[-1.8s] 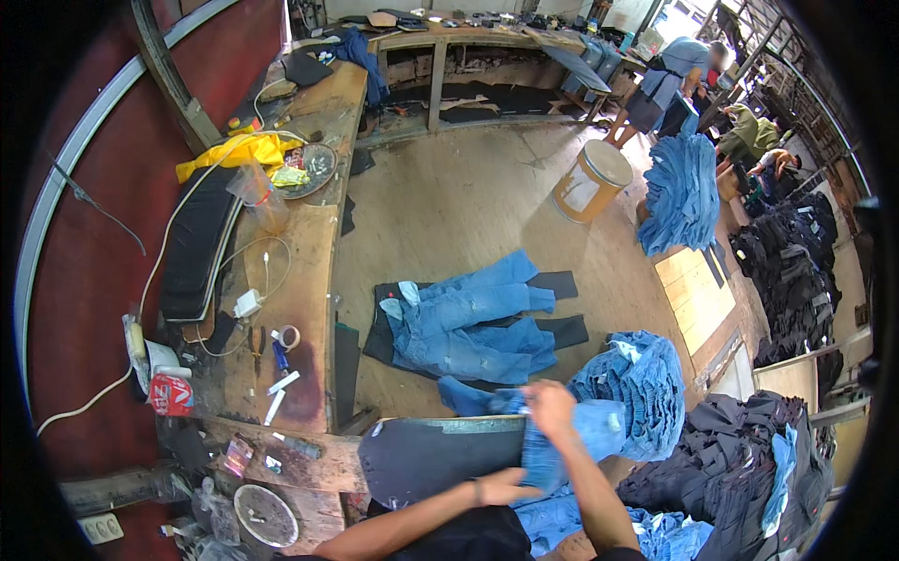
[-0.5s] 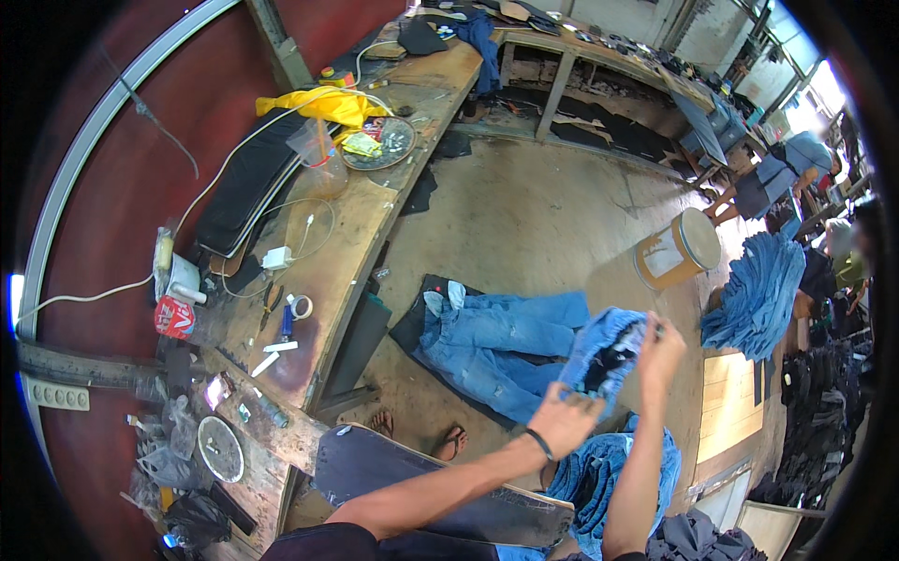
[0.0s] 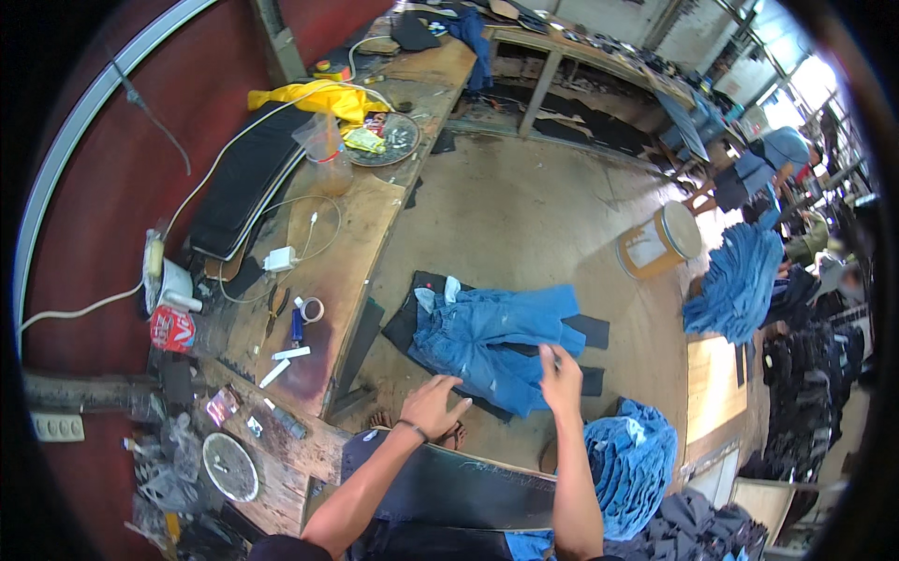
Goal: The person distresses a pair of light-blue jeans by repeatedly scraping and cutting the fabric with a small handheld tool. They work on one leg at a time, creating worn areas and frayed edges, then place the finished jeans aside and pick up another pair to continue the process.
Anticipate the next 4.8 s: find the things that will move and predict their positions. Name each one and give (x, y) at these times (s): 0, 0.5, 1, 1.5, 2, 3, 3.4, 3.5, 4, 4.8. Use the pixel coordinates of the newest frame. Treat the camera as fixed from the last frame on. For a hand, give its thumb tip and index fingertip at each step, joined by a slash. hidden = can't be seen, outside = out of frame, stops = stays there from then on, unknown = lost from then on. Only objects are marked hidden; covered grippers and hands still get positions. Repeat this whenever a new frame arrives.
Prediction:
small metal blade tool: hidden (517, 481) (516, 478) (512, 484) (506, 483) (505, 483) (505, 484) (505, 486) (510, 483) (655, 477)
left hand: (464, 402)/(459, 382) outside unknown
right hand: (545, 351)/(544, 352) (516, 470)/(517, 468) (516, 468)/(516, 465) (508, 473)/(505, 470) (502, 473)/(500, 470) (500, 473)/(503, 469) (501, 474)/(503, 471) (502, 474)/(503, 471) (506, 472)/(505, 469) (645, 474)/(649, 479)

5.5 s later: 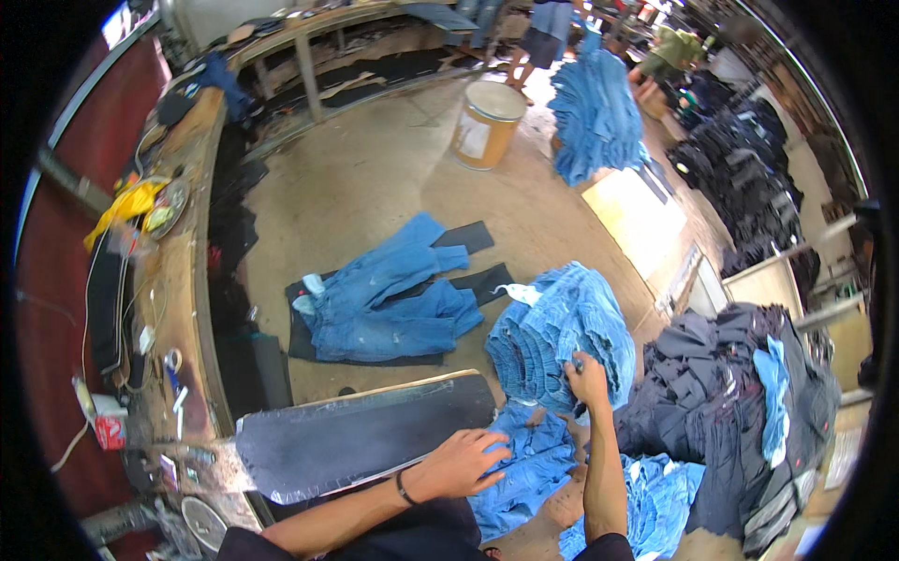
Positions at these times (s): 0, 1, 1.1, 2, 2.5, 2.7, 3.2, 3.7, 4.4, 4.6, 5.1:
light-blue jeans: (573, 323) (571, 325) (577, 329) (515, 387) (373, 430) (352, 426) (346, 427) (363, 432) (337, 443) (345, 443) (344, 453)
gray-handled scraping tool: (197, 454) (197, 454) (197, 454) (197, 454) (197, 454) (197, 454) (193, 452) (217, 389) (414, 441) (401, 429) (432, 391)
small metal blade tool: (576, 363) hidden hidden (433, 393) (283, 390) (221, 442) (212, 452) (204, 460) stops
left hand: (501, 473)/(506, 453) (460, 491)/(462, 475) (476, 493)/(480, 476) (435, 467)/(427, 464) (275, 490)/(277, 482) (293, 470)/(289, 457) (302, 457)/(301, 466) (297, 436)/(319, 426) (231, 439)/(211, 420) (339, 425)/(318, 393) (338, 420)/(338, 409)
right hand: (577, 363)/(586, 352) (613, 331)/(619, 330) (625, 348)/(631, 350) (425, 393)/(438, 385) (282, 396)/(291, 381) (242, 442)/(235, 425) (216, 466)/(213, 457) (248, 396)/(251, 375) (426, 432)/(432, 424) (415, 422)/(431, 413) (441, 395)/(465, 381)

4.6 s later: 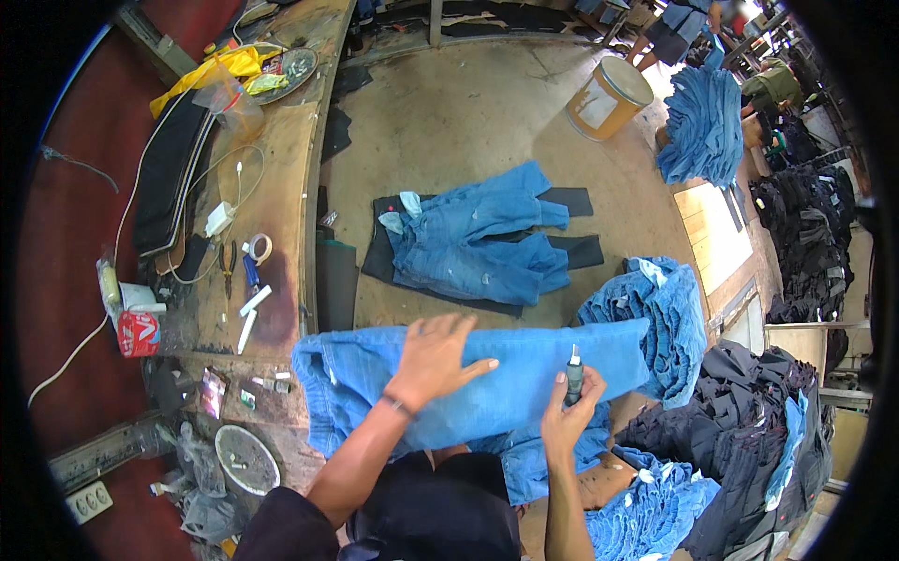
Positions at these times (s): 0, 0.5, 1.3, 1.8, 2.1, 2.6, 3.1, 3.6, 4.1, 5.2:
light-blue jeans: (471, 384) (455, 394) stops
gray-handled scraping tool: (573, 379) (607, 345) (473, 413) (472, 402) (471, 398) (471, 421) (472, 434) (472, 395) (477, 428) (475, 395)
left hand: (492, 364)/(465, 321) (483, 358)/(466, 343) (488, 337)/(463, 339) (488, 334)/(465, 338) (487, 334)/(464, 335) (487, 332)/(458, 331) (487, 330)/(459, 332) (487, 330)/(464, 330) stops
right hand: (564, 373)/(580, 366) (592, 350)/(614, 341) (469, 418)/(484, 396) (472, 408)/(483, 384) (473, 406)/(483, 379) (472, 429)/(481, 400) (474, 443)/(483, 418) (476, 402)/(486, 376) (477, 433)/(489, 409) (477, 401)/(488, 376)

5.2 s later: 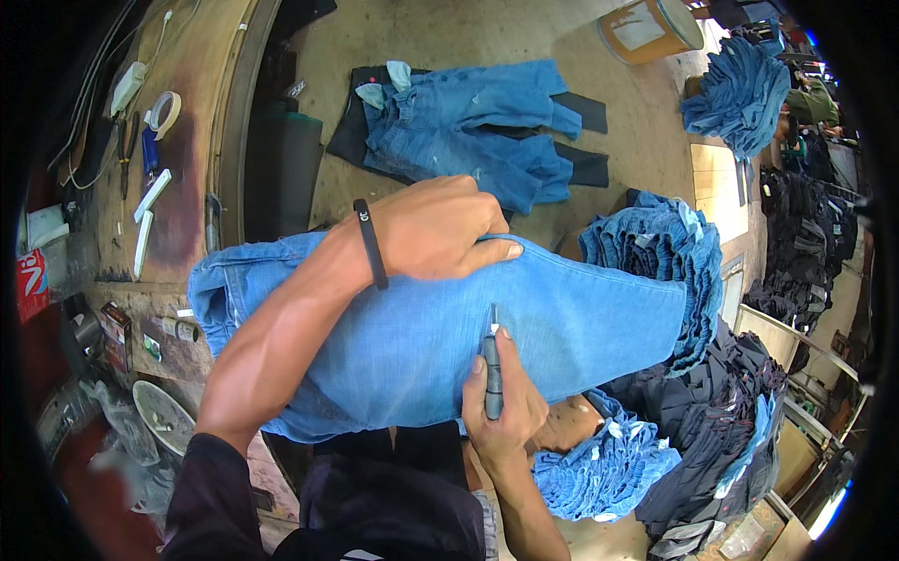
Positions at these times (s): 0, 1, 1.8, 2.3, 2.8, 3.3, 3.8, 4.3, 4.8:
gray-handled scraping tool: (493, 372) (485, 425) (505, 403) (491, 424) (509, 383) (505, 384) (511, 375) (502, 422) (511, 382)
left hand: (511, 253)/(476, 244) (509, 254)/(475, 246) (508, 250)/(478, 242) (510, 247)/(476, 244) (543, 256)/(486, 241) (539, 252)/(478, 239) stops
right hand: (479, 360)/(505, 329) (476, 405)/(497, 376) (487, 391)/(511, 364) (479, 406)/(501, 378) (494, 373)/(522, 343) (489, 378)/(512, 346) (498, 365)/(524, 333) (491, 406)/(515, 378) (496, 376)/(520, 344)

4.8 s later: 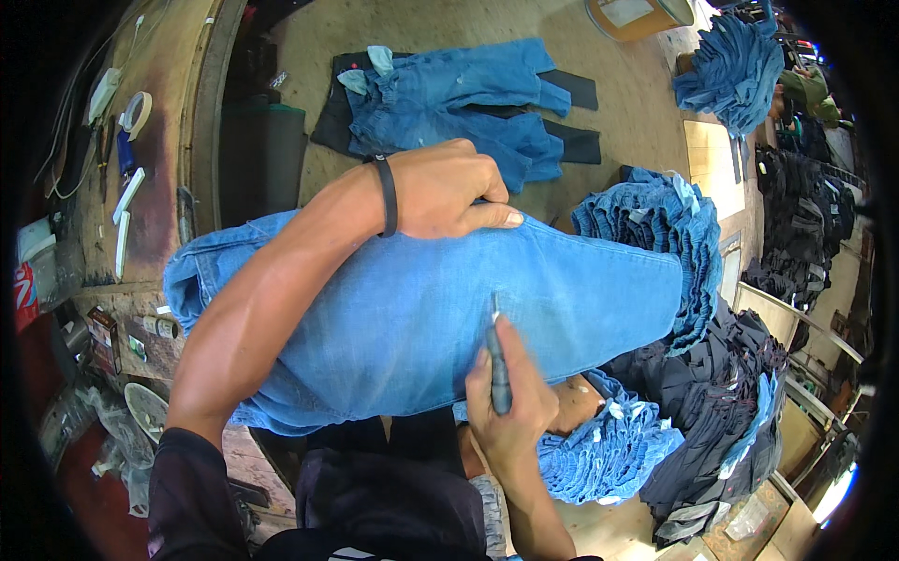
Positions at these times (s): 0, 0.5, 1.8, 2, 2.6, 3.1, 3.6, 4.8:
gray-handled scraping tool: (499, 365) (491, 397) (490, 355) (491, 356) (498, 359) (489, 359) (508, 397) (477, 410)
left hand: (520, 221)/(456, 214) (509, 235)/(437, 225) (510, 230)/(444, 222) (511, 231)/(442, 222) (510, 231)/(442, 222) (511, 229)/(442, 220) (507, 240)/(433, 229) (514, 232)/(430, 220)
right hand: (484, 359)/(506, 324) (474, 386)/(502, 357) (473, 351)/(500, 313) (474, 351)/(503, 315) (478, 353)/(508, 316) (473, 349)/(498, 313) (481, 387)/(509, 362) (465, 394)/(484, 367)

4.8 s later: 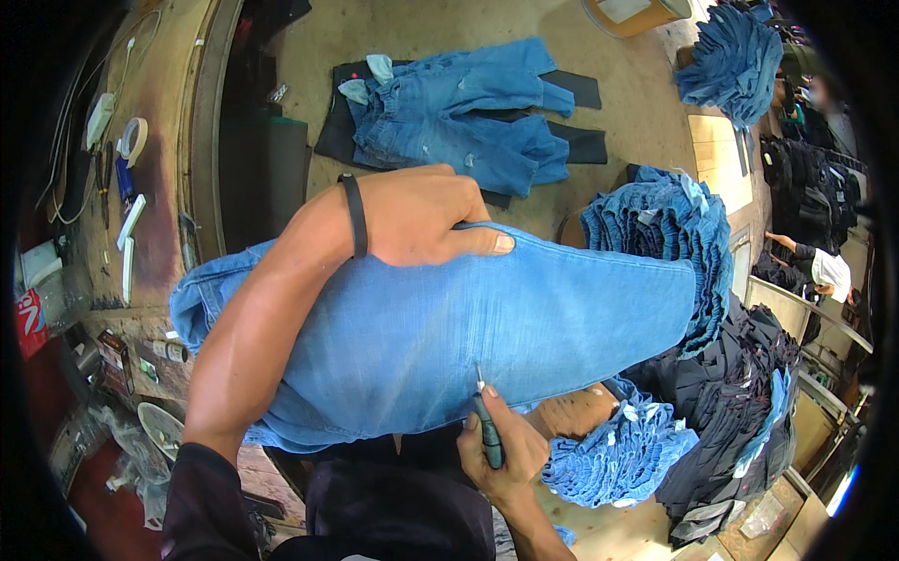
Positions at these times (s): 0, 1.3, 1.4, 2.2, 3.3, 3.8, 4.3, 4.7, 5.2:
light-blue jeans: (433, 337) (440, 336) (440, 336) (362, 368) (537, 326) (510, 320) (485, 291) (509, 301) (506, 312)
gray-handled scraping tool: (487, 426) (497, 424) (497, 425) (261, 219) (139, 285) stops
small metal blade tool: (169, 349) (169, 349) (169, 349) (169, 349) (388, 281) (590, 352) (548, 357) (296, 222) (340, 177)
left hand: (520, 249)/(434, 239) (513, 248)/(430, 237) (513, 248)/(430, 237) (254, 353)/(222, 333) (433, 312)/(418, 274) (463, 363)/(422, 346) (436, 297)/(428, 270) (408, 320)/(393, 310) (352, 350)/(345, 329)
right hand: (476, 409)/(494, 384) (482, 410)/(502, 386) (482, 410)/(503, 386) (302, 212)/(319, 166) (377, 360)/(371, 317) (594, 356)/(588, 353) (489, 349)/(516, 333) (272, 247)/(312, 205) (302, 173)/(333, 175)

